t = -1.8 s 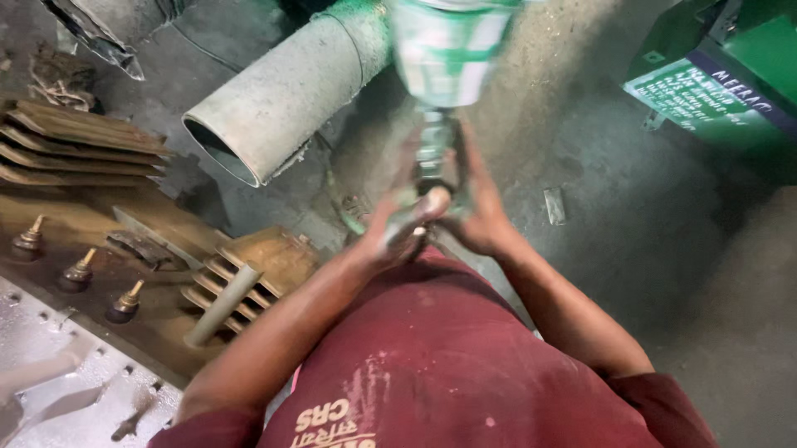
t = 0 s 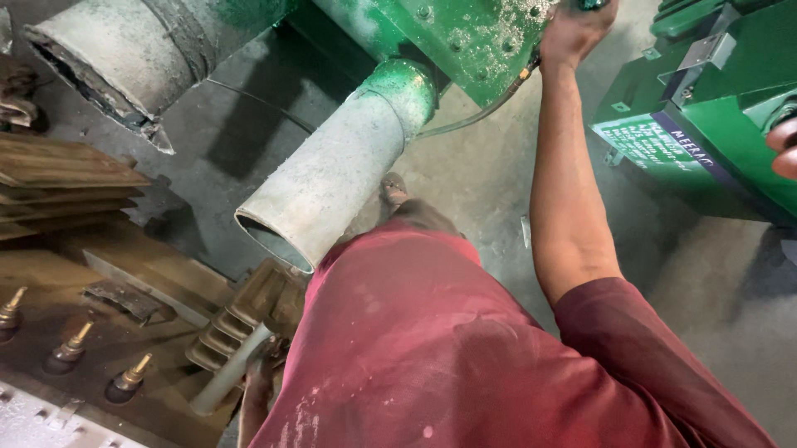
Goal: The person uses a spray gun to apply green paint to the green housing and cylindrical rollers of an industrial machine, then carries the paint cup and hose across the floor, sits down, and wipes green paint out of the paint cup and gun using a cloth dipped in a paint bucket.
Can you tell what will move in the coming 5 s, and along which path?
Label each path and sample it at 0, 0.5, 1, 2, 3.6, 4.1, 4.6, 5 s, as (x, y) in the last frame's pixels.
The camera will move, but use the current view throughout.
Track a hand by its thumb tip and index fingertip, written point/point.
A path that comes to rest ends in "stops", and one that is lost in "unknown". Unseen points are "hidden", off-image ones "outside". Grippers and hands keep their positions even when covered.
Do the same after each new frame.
green-stained spray gun with paint cup: hidden hidden (595, 23) (550, 166) outside outside outside outside
pale green air hose: hidden hidden (481, 135) (462, 256) (462, 115) stops
left hand: (276, 321)/(287, 319) (265, 308)/(272, 304) (264, 311)/(271, 311) (414, 264)/(414, 234) (331, 313)/(314, 303) (335, 318)/(320, 307) stops

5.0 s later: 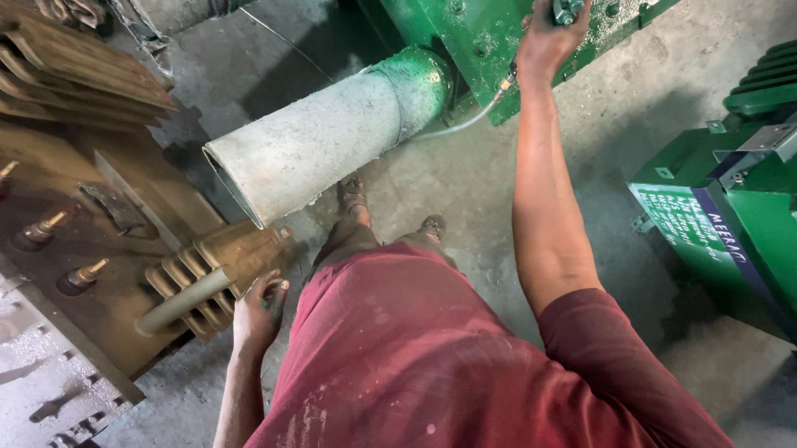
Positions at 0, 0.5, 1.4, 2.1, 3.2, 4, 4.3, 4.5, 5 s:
green-stained spray gun with paint cup: (564, 12) (560, 21) (417, 194) (406, 217) (442, 212) (497, 239) (496, 244) (515, 231) (480, 191)
round green paint cup lid: hidden hidden (462, 210) (443, 247) (472, 225) (453, 263) (448, 278) (418, 272) (367, 318)
pale green air hose: (467, 123) (468, 130) hidden hidden hidden hidden hidden (458, 263) (460, 273)
left hand: (286, 286)/(276, 272) (288, 283)/(279, 268) (478, 232)/(484, 174) (460, 242)/(451, 210) (494, 228)/(483, 200) (465, 233)/(462, 202) (443, 256)/(448, 212) (384, 245)/(424, 217) (316, 320)/(356, 281)
right hand: outside outside (417, 239)/(434, 189) (421, 247)/(420, 213) (437, 251)/(456, 214) (483, 252)/(487, 245) (489, 257)/(492, 249) (493, 253)/(497, 244) (472, 236)/(474, 220)

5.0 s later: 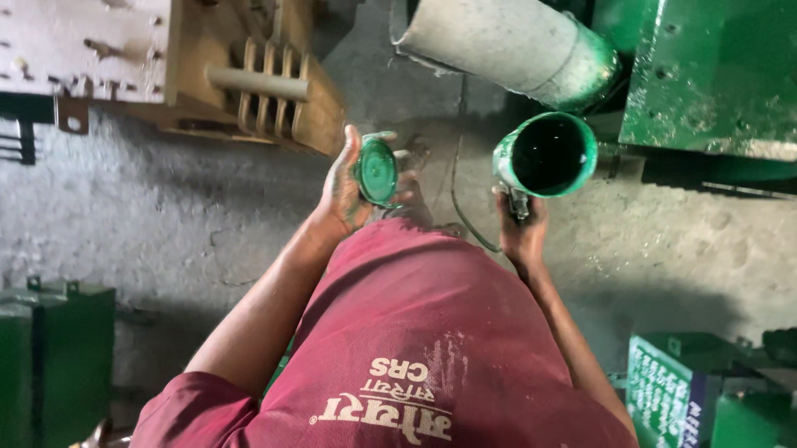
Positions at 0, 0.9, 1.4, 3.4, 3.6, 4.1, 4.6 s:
green-stained spray gun with paint cup: (536, 162) outside outside hidden hidden hidden outside
round green paint cup lid: (376, 171) (275, 96) (320, 11) hidden outside outside outside
pale green air hose: (463, 218) (341, 112) outside hidden outside outside outside
left hand: (344, 129)/(393, 138) (241, 61)/(313, 52) outside unknown
right hand: (499, 194)/(510, 185) (339, 33)/(353, 4) outside outside outside outside outside

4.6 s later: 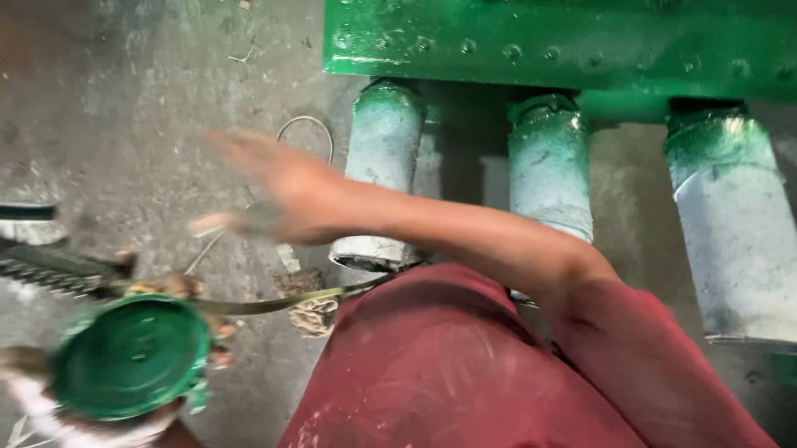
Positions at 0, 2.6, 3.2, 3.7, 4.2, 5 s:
green-stained spray gun with paint cup: (31, 249) hidden (477, 33) (220, 119) outside outside
round green paint cup lid: (131, 357) (293, 313) (254, 332) (180, 337) (98, 386) (2, 432)
pale green air hose: (274, 302) (491, 189) (480, 237) (279, 266) (51, 285) outside
left hand: (62, 382)/(60, 334) (250, 302)/(291, 271) (217, 326)/(242, 301) (146, 335)/(171, 311) (64, 413)/(82, 375) outside
right hand: (232, 235)/(209, 134) (496, 29)/(483, 31) (478, 83)/(495, 15) (226, 144)/(225, 116) outside outside

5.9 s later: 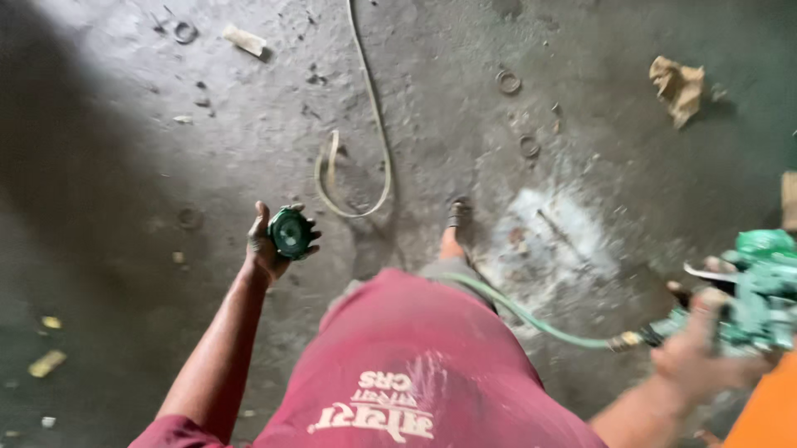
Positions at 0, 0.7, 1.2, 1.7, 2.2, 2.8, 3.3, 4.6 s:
green-stained spray gun with paint cup: (757, 289) outside outside outside outside outside outside outside
round green paint cup lid: (290, 233) (329, 152) outside outside outside outside outside outside
pale green air hose: (529, 320) outside outside outside outside outside outside outside
left hand: (255, 201)/(302, 204) (291, 140)/(331, 145) outside outside outside outside outside outside
right hand: (722, 288)/(761, 274) outside outside outside outside outside outside outside

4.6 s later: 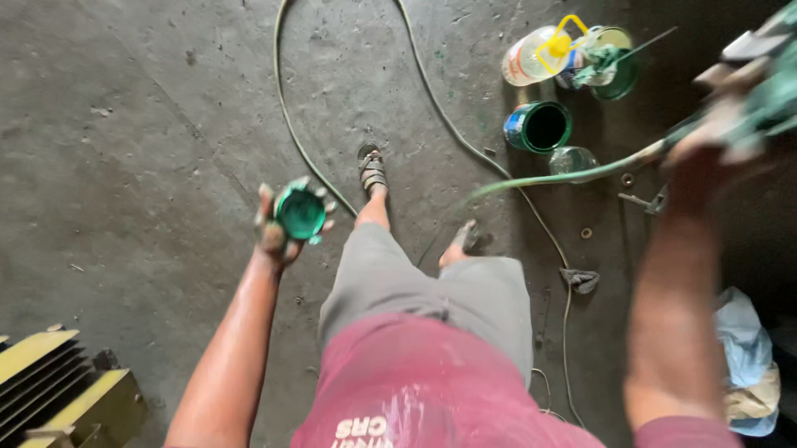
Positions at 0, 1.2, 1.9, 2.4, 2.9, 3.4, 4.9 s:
green-stained spray gun with paint cup: (762, 81) hidden (496, 96) (483, 113) (454, 117) (433, 117) (439, 111)
round green paint cup lid: (300, 213) (435, 87) (417, 152) (412, 114) (415, 105) stops
pale green air hose: (548, 179) (426, 161) (416, 180) (414, 190) (417, 190) (422, 183) (409, 179)
left hand: (260, 186)/(308, 179) (426, 68)/(444, 78) (408, 131)/(424, 150) (403, 96)/(416, 108) (423, 122)/(420, 114) (448, 134)/(446, 127) (445, 126)/(448, 114)
right hand: (729, 67)/outside (518, 74)/(534, 61) (475, 118)/(479, 106) (462, 142)/(471, 127) (445, 152)/(447, 133) (437, 156)/(448, 124) (638, 72)/(649, 73)

